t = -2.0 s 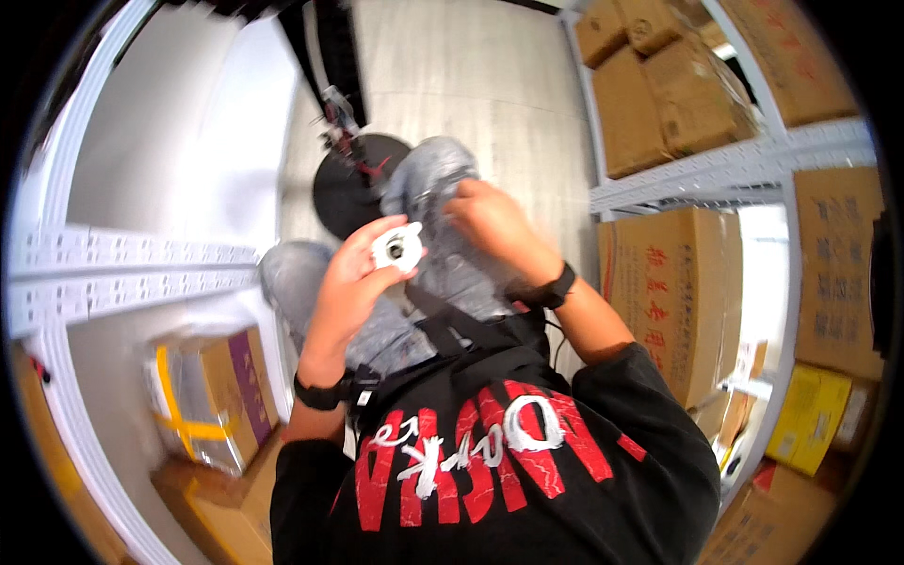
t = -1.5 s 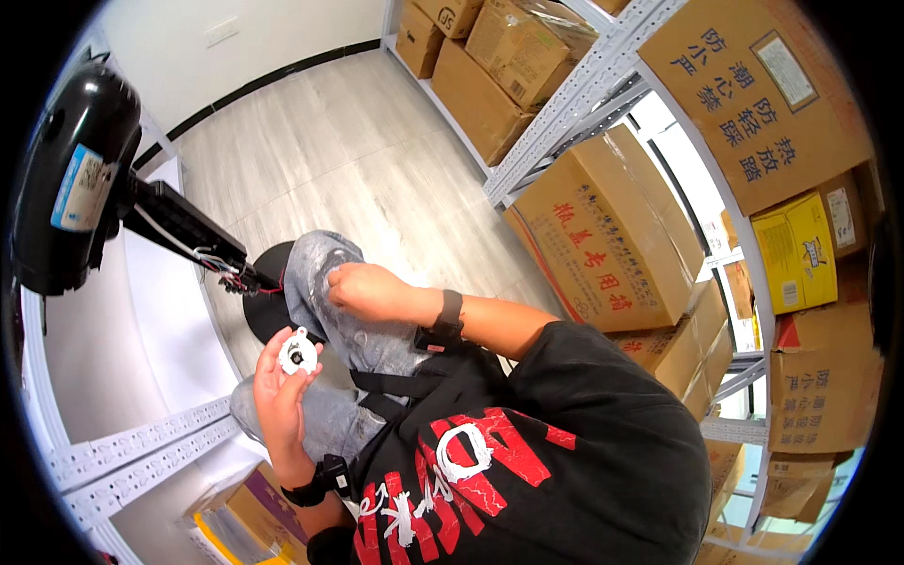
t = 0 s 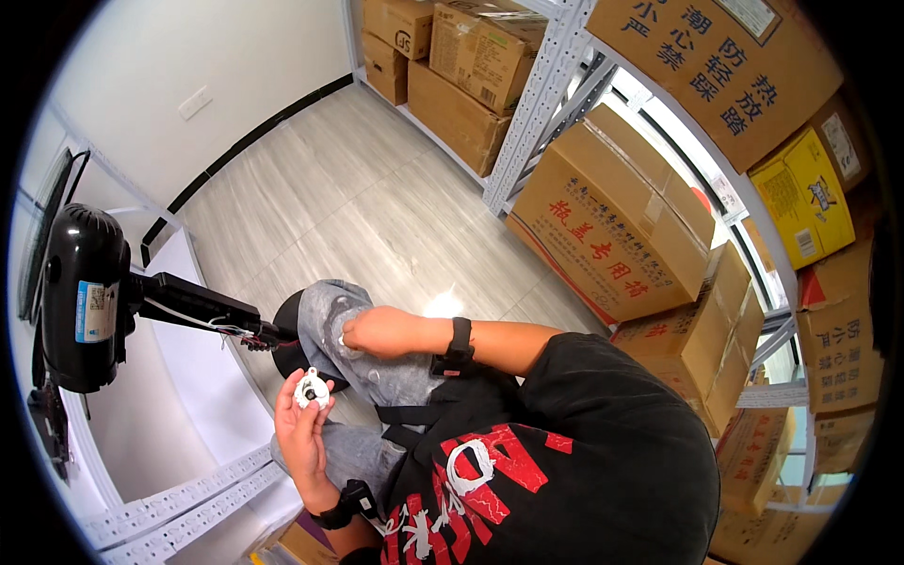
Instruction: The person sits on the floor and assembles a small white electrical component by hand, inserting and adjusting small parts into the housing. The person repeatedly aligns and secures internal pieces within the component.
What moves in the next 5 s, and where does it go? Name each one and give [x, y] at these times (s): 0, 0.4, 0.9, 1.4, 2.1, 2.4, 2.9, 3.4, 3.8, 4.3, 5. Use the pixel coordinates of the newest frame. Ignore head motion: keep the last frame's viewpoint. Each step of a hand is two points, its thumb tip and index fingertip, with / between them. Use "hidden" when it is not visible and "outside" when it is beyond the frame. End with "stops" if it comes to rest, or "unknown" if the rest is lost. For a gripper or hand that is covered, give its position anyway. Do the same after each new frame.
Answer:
round white motor housing: [311, 393] [312, 393] [317, 385] [325, 384] stops
small white plastic gear: hidden hidden [341, 348] [325, 385] [331, 387] stops
left hand: [316, 401]/[300, 371] [317, 403]/[301, 371] [331, 400]/[306, 361] [338, 399]/[306, 358] stops
right hand: [364, 348]/[361, 345] [369, 345]/[365, 341] [352, 343]/[346, 342] [336, 384]/[330, 379] [339, 383]/[332, 380] [338, 383]/[332, 380] [340, 387]/[331, 383] [342, 390]/[327, 388] [343, 389]/[336, 386] stops

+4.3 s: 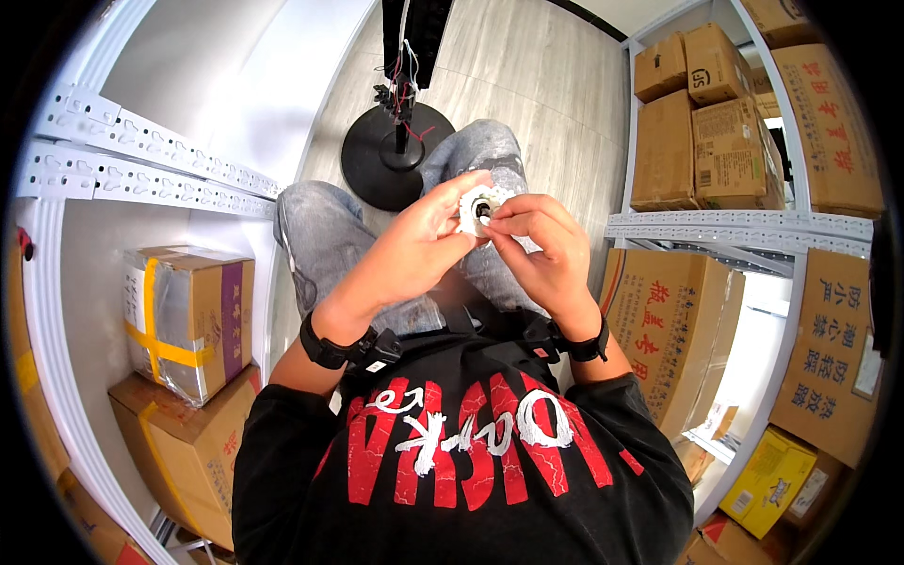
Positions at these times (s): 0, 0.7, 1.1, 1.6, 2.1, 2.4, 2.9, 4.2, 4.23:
round white motor housing: [480, 210] [481, 208] [483, 209] [486, 211] [484, 212] [465, 199] [452, 196] [464, 201] [465, 202]
left hand: [475, 239]/[488, 178] [472, 239]/[489, 177] [474, 239]/[492, 176] [477, 241]/[494, 177] [472, 241]/[490, 178] [453, 210]/[464, 168] [443, 208]/[453, 166] [458, 219]/[473, 164] [458, 218]/[473, 163]
right hand: [492, 233]/[501, 226] [491, 231]/[500, 225] [492, 231]/[503, 227] [495, 234]/[505, 230] [491, 238]/[500, 231] [471, 241]/[481, 228] [462, 244]/[469, 226] [525, 210]/[526, 197] [526, 210]/[527, 197]

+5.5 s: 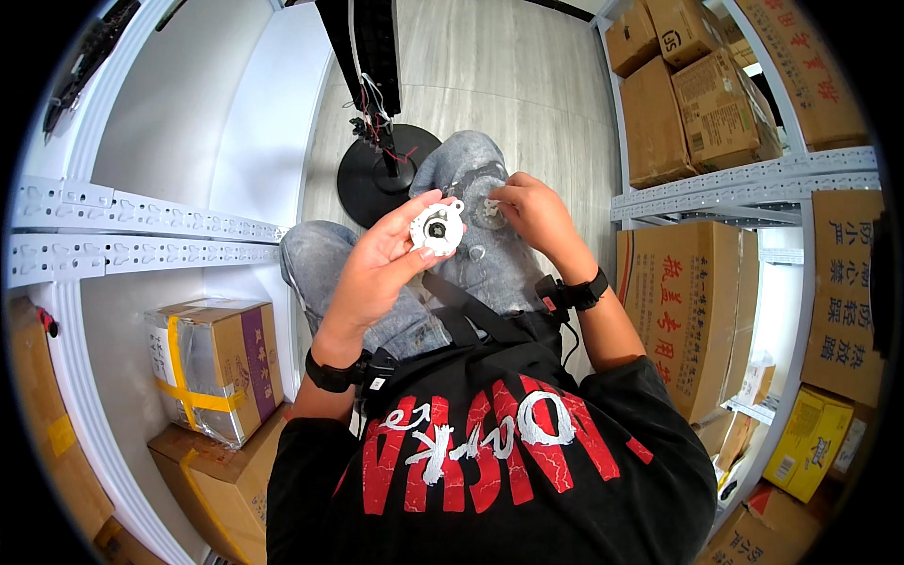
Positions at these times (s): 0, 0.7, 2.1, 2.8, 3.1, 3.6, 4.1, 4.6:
round white motor housing: [436, 229] [437, 229] [448, 231] [450, 234] [449, 235] [453, 239] stops
small white plastic gear: [490, 202] [492, 204] [512, 224] [507, 228] [501, 228] [484, 239] [468, 251] [461, 257]
left hand: [431, 249]/[437, 192] [436, 254]/[440, 193] [446, 253]/[452, 197] [448, 257]/[455, 197] [447, 257]/[454, 198] [450, 259]/[458, 201] [455, 263]/[466, 209] [456, 266]/[468, 203]
right hand: [505, 204]/[495, 195] [506, 201]/[502, 197] [523, 232]/[516, 215] [507, 235]/[492, 219] [511, 232]/[501, 203] [500, 245]/[484, 231] [481, 252]/[487, 238] [473, 255]/[476, 244]

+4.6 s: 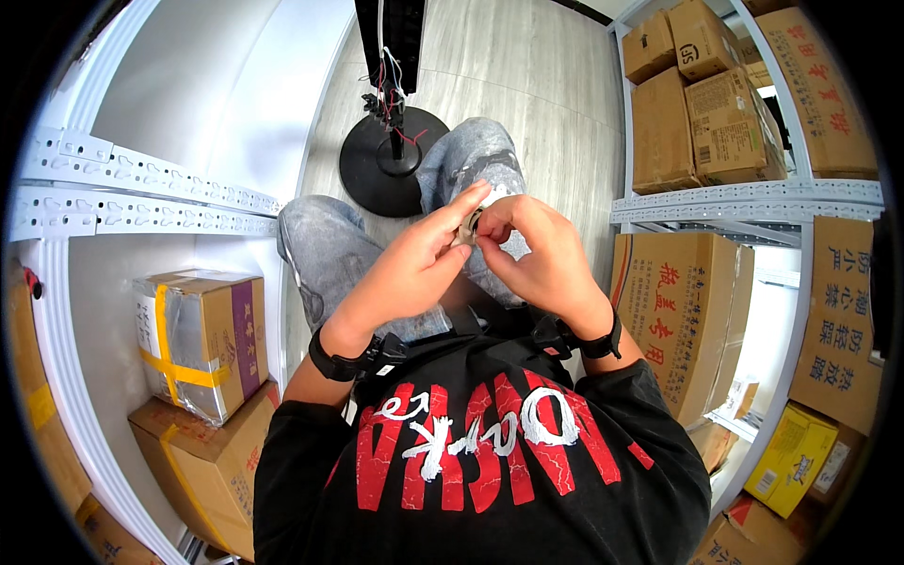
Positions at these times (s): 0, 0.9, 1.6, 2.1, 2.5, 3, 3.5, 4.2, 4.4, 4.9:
left hand: [466, 250]/[484, 187] [469, 248]/[484, 182] [466, 246]/[481, 181] [469, 239]/[485, 192] [453, 227]/[478, 185] [461, 229]/[481, 183] [461, 228]/[484, 183] [461, 237]/[487, 189] stops
right hand: [486, 239]/[491, 227] [492, 237]/[497, 229] [490, 238]/[493, 230] [488, 243]/[486, 230] [518, 221]/[520, 209] [509, 231]/[500, 204] [501, 243]/[490, 218] [484, 257]/[479, 229] [484, 256]/[479, 230] [491, 245]/[489, 212]

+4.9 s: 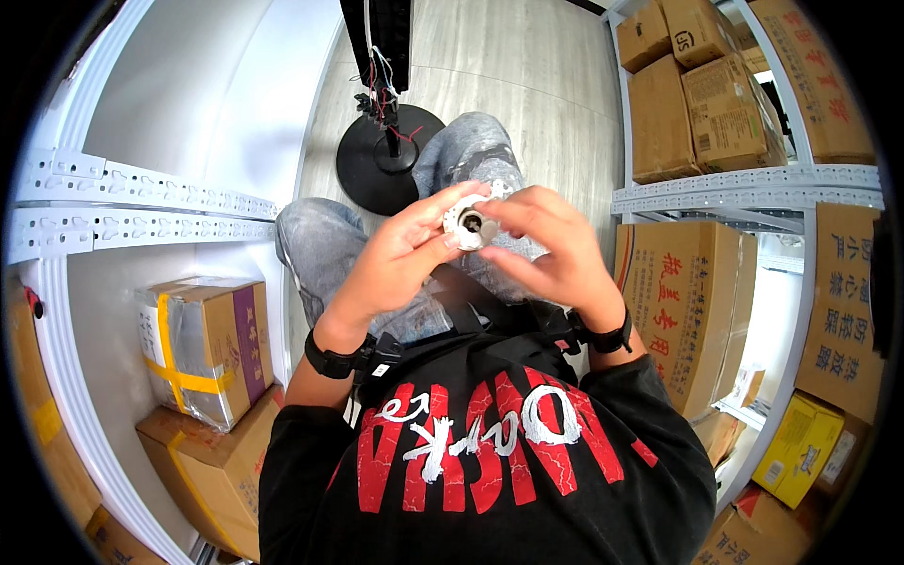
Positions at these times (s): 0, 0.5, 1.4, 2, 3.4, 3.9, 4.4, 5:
round white motor housing: [470, 222] [436, 223] [434, 221] [437, 224] [443, 221] [455, 234] stops
small white plastic gear: hidden hidden [497, 194] [497, 197] [499, 208] [453, 233] [450, 231] [465, 229]
left hand: [458, 240]/[477, 183] [429, 243]/[439, 185] [430, 241]/[439, 185] [435, 250]/[443, 184] [439, 243]/[445, 179] [444, 257]/[458, 186] [448, 253]/[459, 184] [452, 250]/[459, 179]
right hand: [489, 243]/[485, 210] [519, 194]/[510, 178] [504, 200]/[501, 190] [500, 197]/[502, 192] [510, 211]/[510, 203] [471, 234]/[469, 221] [469, 237]/[461, 219] [476, 239]/[481, 228]

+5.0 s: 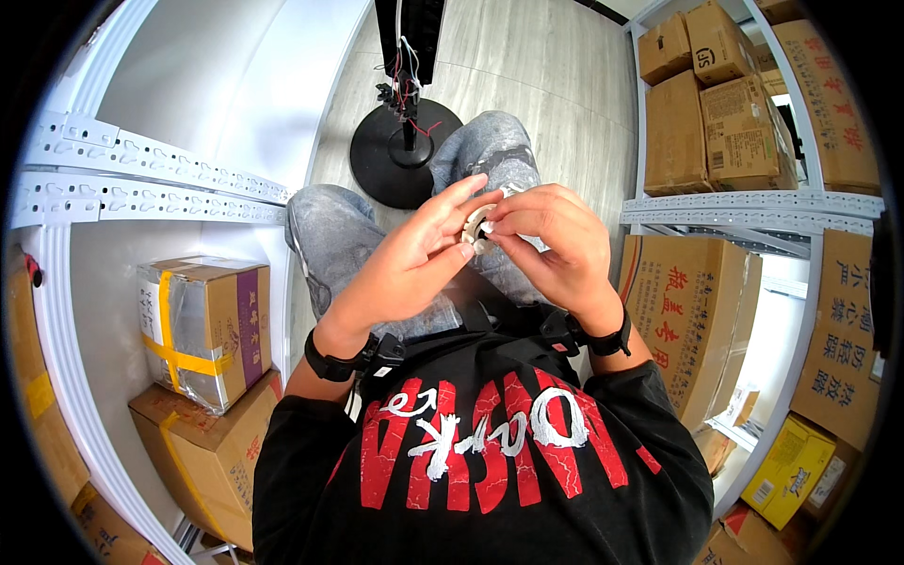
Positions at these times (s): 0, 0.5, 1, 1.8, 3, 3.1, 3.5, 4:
round white motor housing: [482, 230] [483, 231] [485, 239] [481, 244] [479, 244] [478, 244] [469, 243] [467, 245]
left hand: [471, 247]/[483, 176] [472, 252]/[487, 178] [470, 252]/[484, 182] [480, 257]/[498, 205] [478, 258]/[496, 202] [475, 256]/[491, 201] [460, 243]/[484, 201] [457, 230]/[482, 207]
right hand: [496, 238]/[504, 227] [499, 239]/[504, 224] [506, 237]/[508, 225] [499, 248]/[495, 239] [502, 243]/[499, 233] [501, 243]/[499, 233] [499, 253]/[477, 235] [504, 244]/[486, 220]

